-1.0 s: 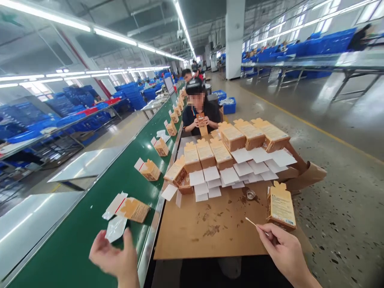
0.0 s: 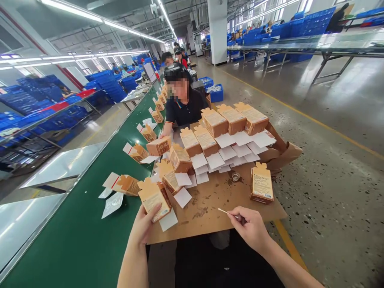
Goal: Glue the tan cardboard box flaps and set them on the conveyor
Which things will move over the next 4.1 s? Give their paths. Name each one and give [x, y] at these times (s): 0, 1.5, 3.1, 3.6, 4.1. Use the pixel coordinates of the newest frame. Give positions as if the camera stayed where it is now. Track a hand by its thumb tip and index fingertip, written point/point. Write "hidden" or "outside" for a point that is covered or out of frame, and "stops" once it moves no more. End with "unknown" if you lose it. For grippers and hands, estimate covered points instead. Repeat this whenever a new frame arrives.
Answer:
thin glue swab: [224, 211] [226, 219] [243, 210] [235, 210] [251, 191]
tan cardboard box: [154, 200] [199, 213] [120, 197] stops
tan cardboard box: [170, 176] [170, 176] [170, 176] [165, 230] [178, 209]
left hand: [162, 203]/[157, 197] [206, 222]/[188, 210] [140, 242]/[107, 238] [159, 232]/[175, 215] [167, 216]/[166, 214]
right hand: [228, 213]/[229, 222] [227, 220]/[229, 233] [245, 211]/[248, 219] [239, 211]/[241, 220] [256, 194]/[256, 201]

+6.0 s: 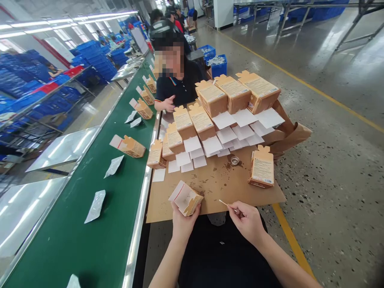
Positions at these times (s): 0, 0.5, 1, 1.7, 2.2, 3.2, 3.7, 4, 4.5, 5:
thin glue swab: [224, 203] [228, 196] [246, 175] [243, 161] [196, 202] [219, 202] [226, 196] [224, 192] [241, 160] [205, 200]
tan cardboard box: [188, 200] [99, 205] [116, 147] stops
tan cardboard box: [156, 154] [156, 154] [156, 154] [156, 186] [166, 187] [122, 204] [103, 190] stops
tan cardboard box: hidden hidden hidden hidden [151, 137] [151, 137] [151, 137] [158, 140] [153, 176] [167, 187]
left hand: [200, 206]/[186, 200] [132, 194]/[105, 203] [140, 169]/[140, 168] [164, 191]/[164, 185] [179, 193]/[169, 189] [147, 198]/[123, 207] [134, 190]/[122, 191] [163, 139]/[163, 143] [166, 183]/[166, 177] [183, 196]/[174, 189]
right hand: [228, 205]/[231, 217] [232, 199]/[233, 207] [251, 177]/[252, 185] [245, 164]/[245, 171] [198, 203]/[200, 211] [222, 202]/[225, 215] [231, 197]/[231, 206] [230, 195]/[229, 204] [244, 161]/[245, 168] [211, 201]/[211, 209]

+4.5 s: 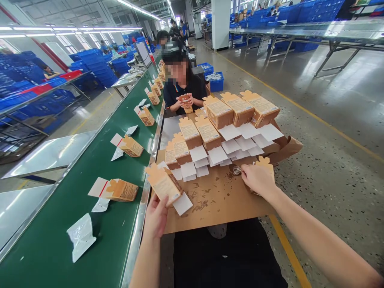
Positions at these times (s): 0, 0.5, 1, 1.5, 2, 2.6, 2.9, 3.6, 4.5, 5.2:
thin glue swab: [239, 170] [205, 210] [210, 211] [215, 212] [220, 205] [239, 202] [233, 192] [241, 170] [212, 208] [219, 206]
tan cardboard box: [164, 184] [172, 196] [180, 207] [157, 214] [103, 220] [124, 151] stops
tan cardboard box: hidden hidden hidden hidden [159, 139] [159, 139] [161, 152] [159, 198] [179, 203] [119, 212]
left hand: [166, 192]/[164, 186] [182, 206]/[172, 198] [189, 214]/[172, 205] [173, 211]/[154, 211] [130, 215]/[104, 225] [122, 206]/[102, 211] [156, 154]/[156, 158] [171, 208]/[167, 198] [189, 209]/[171, 206] [142, 208]/[115, 214]
right hand: [242, 171]/[243, 177] [211, 211]/[211, 220] [215, 211]/[214, 221] [220, 213]/[221, 223] [225, 206]/[224, 216] [244, 205]/[243, 213] [238, 193]/[238, 201] [242, 175]/[242, 180] [216, 209]/[216, 220] [223, 208]/[223, 217]

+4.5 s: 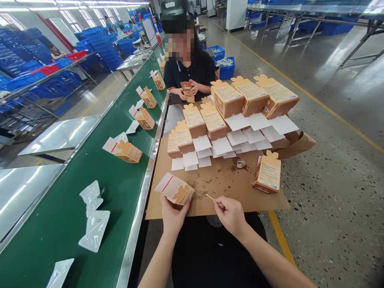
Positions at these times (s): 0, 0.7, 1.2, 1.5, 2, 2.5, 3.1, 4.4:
thin glue swab: [212, 198] [219, 197] [231, 191] [233, 179] [244, 164] [197, 208] [210, 203] [240, 194]
tan cardboard box: [179, 191] [119, 195] [139, 114] stops
tan cardboard box: hidden [153, 158] [153, 158] [157, 159] [157, 182] [172, 187] [180, 199] [126, 146]
left hand: [189, 197]/[172, 193] [144, 192]/[120, 196] [128, 197]/[94, 204] [159, 160]/[153, 158] [158, 182]/[154, 178] [179, 191]/[169, 183] [189, 203]/[175, 195] [122, 191]/[65, 193]
right hand: [216, 200]/[215, 209] [223, 200]/[222, 207] [235, 194]/[234, 202] [237, 181]/[237, 189] [244, 165]/[248, 170] [202, 208]/[201, 218] [217, 205]/[215, 214] [246, 199]/[244, 205]

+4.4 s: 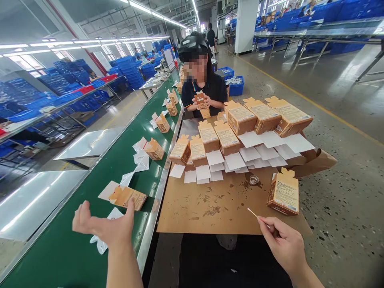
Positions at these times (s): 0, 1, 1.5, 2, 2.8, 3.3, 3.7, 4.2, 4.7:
thin glue swab: [254, 214] [252, 186] [210, 215] [224, 220] [241, 205] [244, 207] [256, 180] stops
tan cardboard box: [180, 150] [182, 201] [187, 202] [193, 208] [124, 209] [161, 139] stops
tan cardboard box: hidden [182, 148] [182, 148] [182, 148] [182, 148] [183, 149] [162, 178] [184, 201] [184, 201]
left hand: [135, 200]/[89, 198] [193, 210]/[186, 202] [198, 212]/[186, 201] [199, 217]/[184, 205] [142, 212]/[116, 214] [178, 148]/[176, 152] [164, 183]/[163, 176] [190, 209]/[183, 201] [194, 210]/[184, 203]
right hand: [260, 219]/[259, 227] [253, 191]/[253, 196] [216, 217]/[214, 227] [230, 223]/[228, 234] [247, 209]/[247, 218] [249, 212]/[248, 219] [261, 184]/[261, 190] [261, 186]/[260, 192] [257, 185]/[255, 192]

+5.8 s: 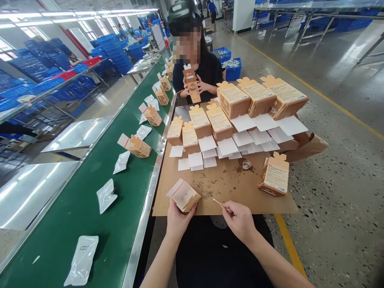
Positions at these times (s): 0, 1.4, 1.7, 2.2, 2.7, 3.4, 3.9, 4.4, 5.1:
thin glue swab: [218, 202] [244, 176] [247, 166] [248, 166] [203, 205] [221, 200] [227, 194] [240, 194] [250, 168]
tan cardboard box: [185, 196] [119, 179] stops
tan cardboard box: [175, 130] hidden [171, 185] [184, 190] [183, 188] [188, 193] [113, 204] [118, 181] [118, 181]
tan cardboard box: hidden hidden [173, 130] [173, 130] [173, 130] [173, 130] [173, 130] [173, 130] [158, 145]
right hand: [223, 204]/[222, 214] [250, 181]/[246, 187] [254, 169]/[252, 174] [251, 169]/[250, 175] [206, 205]/[205, 213] [227, 202]/[224, 211] [230, 197]/[231, 205] [244, 197]/[242, 205] [255, 171]/[254, 178]

